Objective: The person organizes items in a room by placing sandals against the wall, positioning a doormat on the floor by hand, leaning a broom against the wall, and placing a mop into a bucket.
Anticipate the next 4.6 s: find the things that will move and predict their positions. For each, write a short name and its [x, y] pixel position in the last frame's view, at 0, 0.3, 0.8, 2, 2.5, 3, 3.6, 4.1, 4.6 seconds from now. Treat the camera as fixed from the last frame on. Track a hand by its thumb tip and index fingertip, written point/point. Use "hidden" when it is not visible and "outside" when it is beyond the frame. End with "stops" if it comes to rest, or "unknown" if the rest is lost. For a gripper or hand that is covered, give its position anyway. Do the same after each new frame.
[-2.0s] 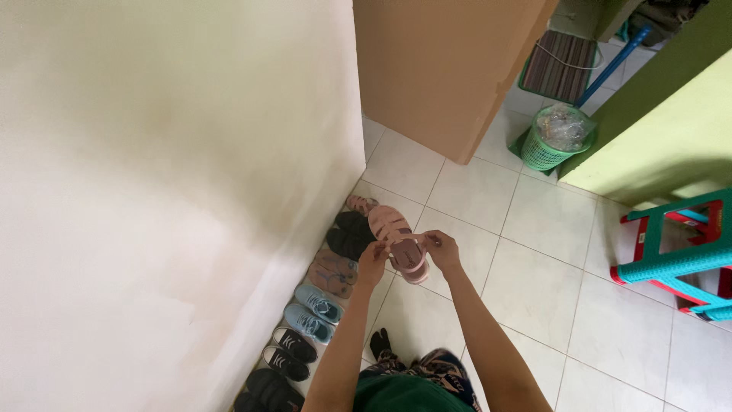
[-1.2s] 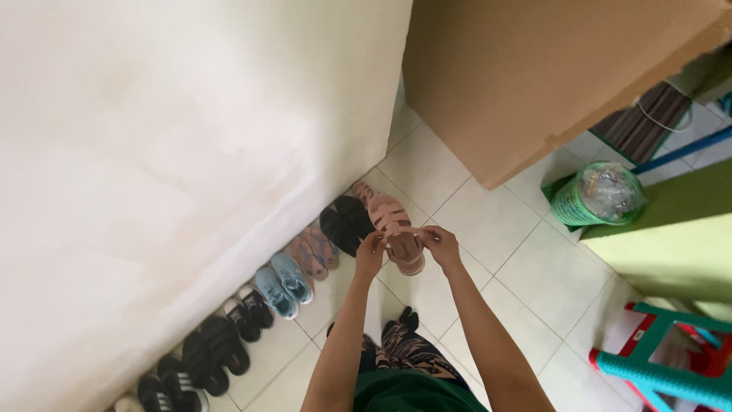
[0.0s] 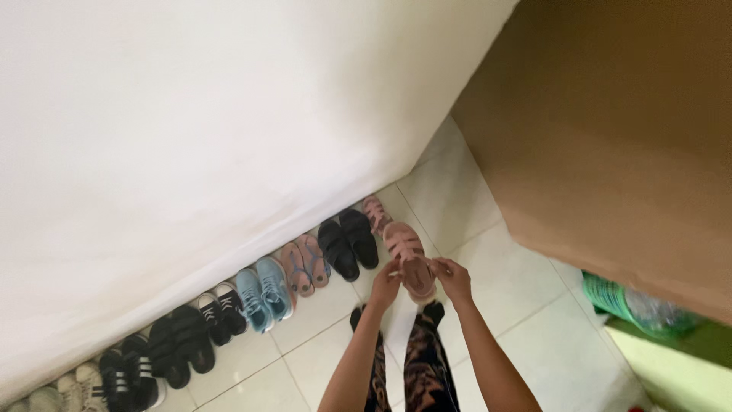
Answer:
pink strappy sandal: [408, 261] [409, 253] [410, 229] [387, 200] [387, 198] [387, 195] [401, 204] stops
left hand: [401, 271]/[399, 259] [407, 266]/[400, 252] [413, 245]/[409, 242] [395, 214]/[385, 206] [397, 209]/[383, 203] [399, 211]/[384, 203] [392, 223]/[382, 217] [395, 237]/[383, 231] [386, 257]/[372, 253]
right hand: [432, 265]/[434, 261] [433, 258]/[433, 255] [430, 236]/[431, 229] [403, 208]/[404, 201] [402, 204]/[402, 200] [398, 211]/[402, 194] [398, 221]/[406, 200] [403, 230]/[405, 218] [398, 239]/[396, 232]

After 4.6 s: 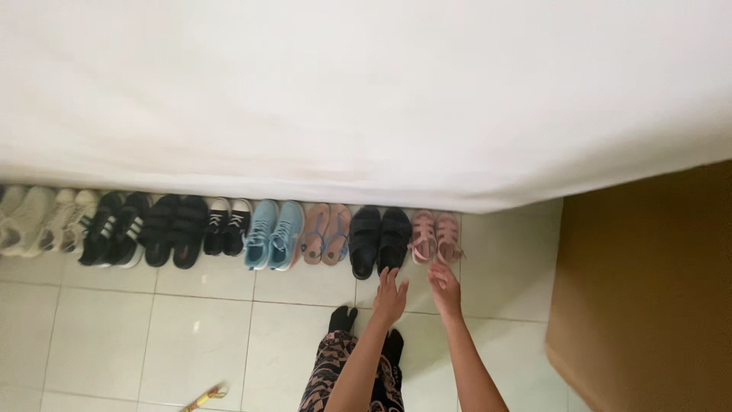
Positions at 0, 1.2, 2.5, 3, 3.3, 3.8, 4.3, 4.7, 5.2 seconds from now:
left hand: [406, 281]/[396, 269] [360, 295]/[349, 286] outside outside outside outside outside outside outside
right hand: [428, 272]/[430, 263] [384, 269]/[381, 258] [100, 359]/[98, 353] outside outside outside outside outside outside

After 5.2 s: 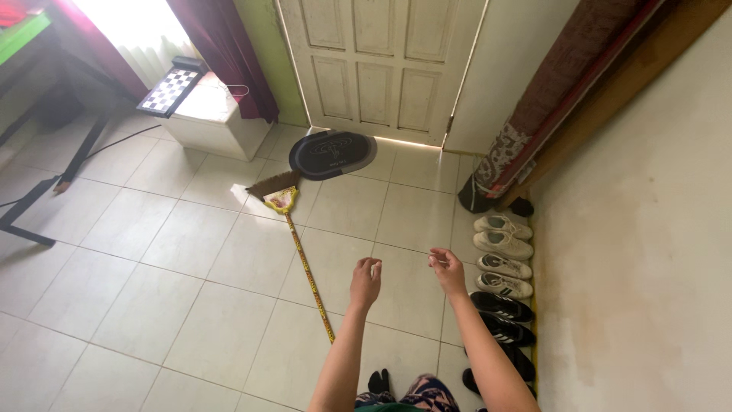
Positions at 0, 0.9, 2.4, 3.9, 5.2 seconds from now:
left hand: [379, 263]/[378, 262] [373, 177]/[373, 178] [324, 93]/[325, 97] [323, 101]/[322, 101] [322, 145]/[321, 141]
right hand: [430, 257]/[430, 250] [416, 171]/[416, 166] [367, 92]/[366, 87] [343, 100]/[349, 100] [353, 137]/[353, 133]

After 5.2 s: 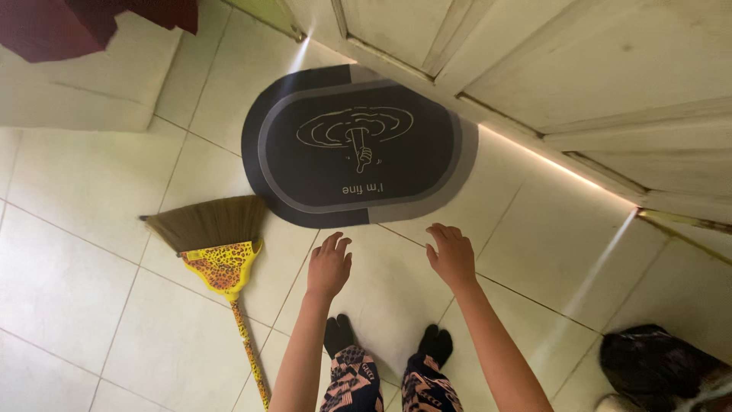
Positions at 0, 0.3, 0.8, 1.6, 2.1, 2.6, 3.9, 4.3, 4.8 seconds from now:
dark oval doormat: [359, 145] [359, 145] [359, 145] [375, 172] [381, 170] [383, 192] [388, 209] [376, 191] [387, 182]
left hand: [350, 256]/[349, 242] [349, 260]/[350, 245] [348, 256]/[351, 241] [339, 247]/[340, 240] [330, 231]/[329, 224] [330, 223]/[332, 215] [323, 206]/[310, 200] [318, 197]/[316, 186] [320, 182]/[326, 170]
right hand: [429, 245]/[430, 230] [423, 251]/[423, 235] [426, 250]/[424, 236] [423, 238]/[423, 231] [432, 233]/[431, 220] [452, 242]/[449, 226] [452, 243]/[445, 222] [460, 237]/[451, 216] [462, 228]/[456, 207]

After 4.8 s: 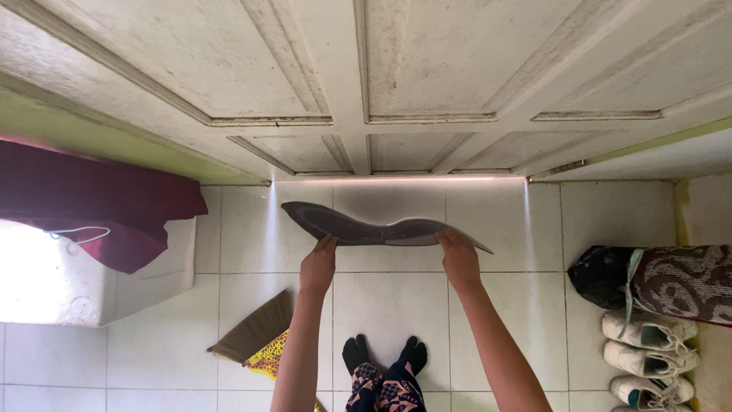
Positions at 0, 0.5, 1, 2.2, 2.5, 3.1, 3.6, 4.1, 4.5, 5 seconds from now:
dark oval doormat: [382, 232] [378, 217] [377, 214] [370, 207] [370, 211] [372, 232] stops
left hand: [332, 249]/[334, 239] [328, 257]/[329, 243] [328, 273]/[330, 259] [341, 287]/[337, 274] [341, 287]/[335, 272] [345, 296]/[342, 282] [347, 305]/[344, 293] [346, 323]/[342, 315] [344, 368]/[339, 361] outside
right hand: [450, 247]/[439, 233] [444, 246]/[435, 233] [432, 261]/[426, 251] [422, 264]/[418, 254] [422, 270]/[418, 261] [425, 271]/[421, 260] [423, 277]/[421, 267] [421, 289]/[418, 278] [408, 321]/[402, 308] [392, 361]/[383, 348]

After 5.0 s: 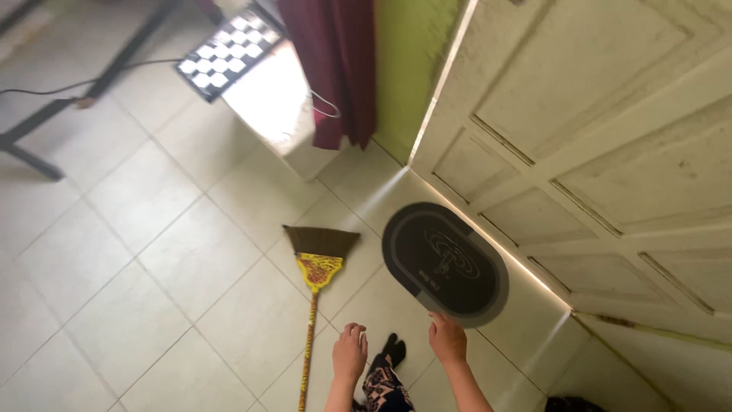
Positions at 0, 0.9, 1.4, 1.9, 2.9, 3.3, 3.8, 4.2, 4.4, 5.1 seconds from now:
yellow leopard-print broom: [310, 334] [310, 334] [310, 334] [310, 334] [310, 334] [310, 334] [349, 336] [351, 337] [349, 349] [320, 369]
left hand: [364, 335]/[364, 329] [291, 347]/[285, 336] [261, 391]/[253, 383] outside outside outside outside outside outside outside
right hand: [433, 323]/[431, 313] [357, 301]/[358, 286] [315, 329]/[311, 315] [281, 377]/[271, 365] [289, 378]/[278, 374] [300, 373]/[290, 372] [306, 368]/[300, 370] [307, 368]/[302, 369] [303, 371]/[296, 372] [284, 384]/[273, 390]

